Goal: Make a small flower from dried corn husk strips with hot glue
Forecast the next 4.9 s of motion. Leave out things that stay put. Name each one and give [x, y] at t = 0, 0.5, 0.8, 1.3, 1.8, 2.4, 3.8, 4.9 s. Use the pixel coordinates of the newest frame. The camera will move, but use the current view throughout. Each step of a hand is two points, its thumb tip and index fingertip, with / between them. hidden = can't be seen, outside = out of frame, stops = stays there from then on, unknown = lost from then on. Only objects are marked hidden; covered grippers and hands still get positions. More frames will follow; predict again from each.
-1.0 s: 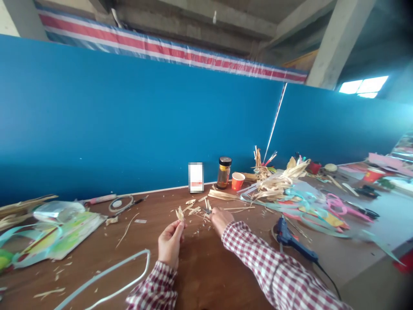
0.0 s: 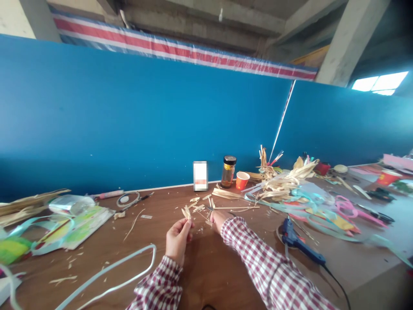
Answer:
small corn husk flower: [187, 213] [190, 214] [194, 216] [197, 216] [193, 215] [191, 215] [200, 218] [198, 221]
corn husk petal piece: hidden hidden [199, 210] [199, 215] [209, 229] stops
left hand: [192, 219]/[192, 220] [194, 220]/[193, 221] [196, 222]/[195, 222] [199, 224]/[199, 225] [196, 221]/[194, 222] [197, 221]/[196, 224] [202, 226]/[200, 225] [202, 226]/[201, 227]
right hand: [215, 225]/[213, 225] [215, 228]/[211, 227] [202, 219]/[202, 216] [202, 220]/[201, 222] [217, 221]/[215, 221] [213, 229]/[212, 228] [203, 225]/[203, 227] [203, 227]/[201, 230]

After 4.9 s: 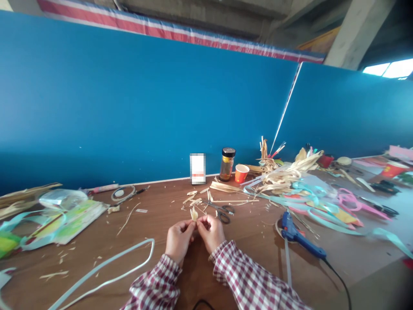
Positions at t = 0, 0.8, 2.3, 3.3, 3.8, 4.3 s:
small corn husk flower: [194, 215] [194, 215] [193, 213] [201, 211] [193, 205] [195, 207]
blue hot glue gun: [295, 235] [295, 235] [294, 234] [307, 216] [292, 210] [276, 226]
right hand: [199, 221]/[197, 224] [198, 221]/[196, 224] [309, 245]/[298, 232] [302, 223]/[309, 221] [282, 219]/[286, 216] [282, 229]/[279, 232]

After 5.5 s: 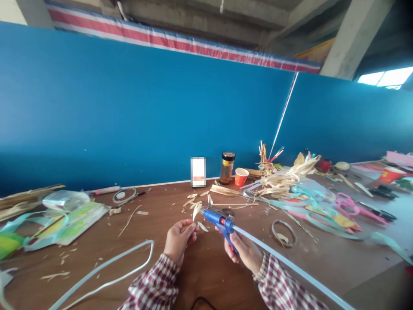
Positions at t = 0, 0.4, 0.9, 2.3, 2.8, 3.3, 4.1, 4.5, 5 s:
blue hot glue gun: [223, 225] [222, 224] [218, 227] [219, 227] [219, 226] [218, 227] [219, 226] [221, 227] [280, 231]
left hand: [197, 222]/[193, 222] [196, 223]/[194, 220] [199, 223]/[199, 223] [200, 225]/[200, 225] [201, 225]/[201, 226] [201, 225]/[201, 226] [200, 224]/[200, 226] stops
right hand: [229, 231]/[217, 231] [229, 233]/[217, 231] [226, 232]/[215, 236] [227, 231]/[217, 239] [227, 231]/[218, 238] [226, 232]/[217, 239] [227, 231]/[219, 239] [228, 235]/[222, 232] [290, 238]/[292, 235]

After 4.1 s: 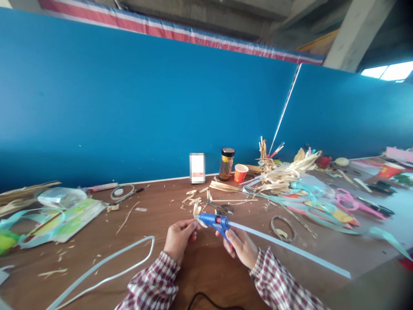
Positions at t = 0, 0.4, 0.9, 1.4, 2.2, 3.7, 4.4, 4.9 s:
small corn husk flower: [196, 211] [196, 210] [195, 210] [191, 209] [185, 206] [192, 209] [195, 212] [196, 212]
blue hot glue gun: [218, 223] [220, 223] [280, 227] [288, 230] stops
corn husk petal piece: [202, 224] [202, 224] [202, 224] [202, 224] [197, 225] [202, 209] [197, 211] [198, 211]
left hand: [199, 221]/[199, 222] [198, 221]/[198, 222] [198, 221]/[197, 221] [196, 219]/[193, 216] [190, 214]/[187, 213] [196, 219]/[193, 217] [198, 220]/[197, 219] [199, 221]/[198, 219]
right hand: [226, 228]/[218, 236] [227, 232]/[221, 228] [289, 234]/[291, 230] [307, 235]/[306, 231] [203, 220]/[201, 221] [201, 211]/[201, 214] [197, 215]/[199, 216] [198, 215]/[198, 217]

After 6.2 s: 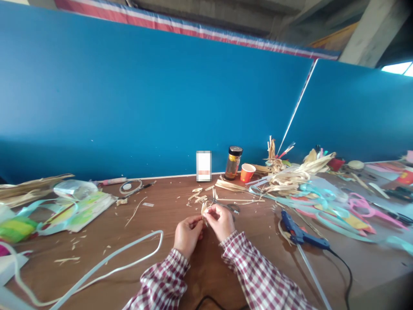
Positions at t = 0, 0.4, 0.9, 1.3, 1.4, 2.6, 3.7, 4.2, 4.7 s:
left hand: [206, 221]/[205, 218] [206, 220]/[206, 217] [204, 219]/[205, 220] [204, 218]/[205, 220] [204, 219]/[206, 220] [200, 215]/[202, 209] [202, 216]/[198, 212] [206, 219]/[205, 220] [205, 218]/[203, 221]

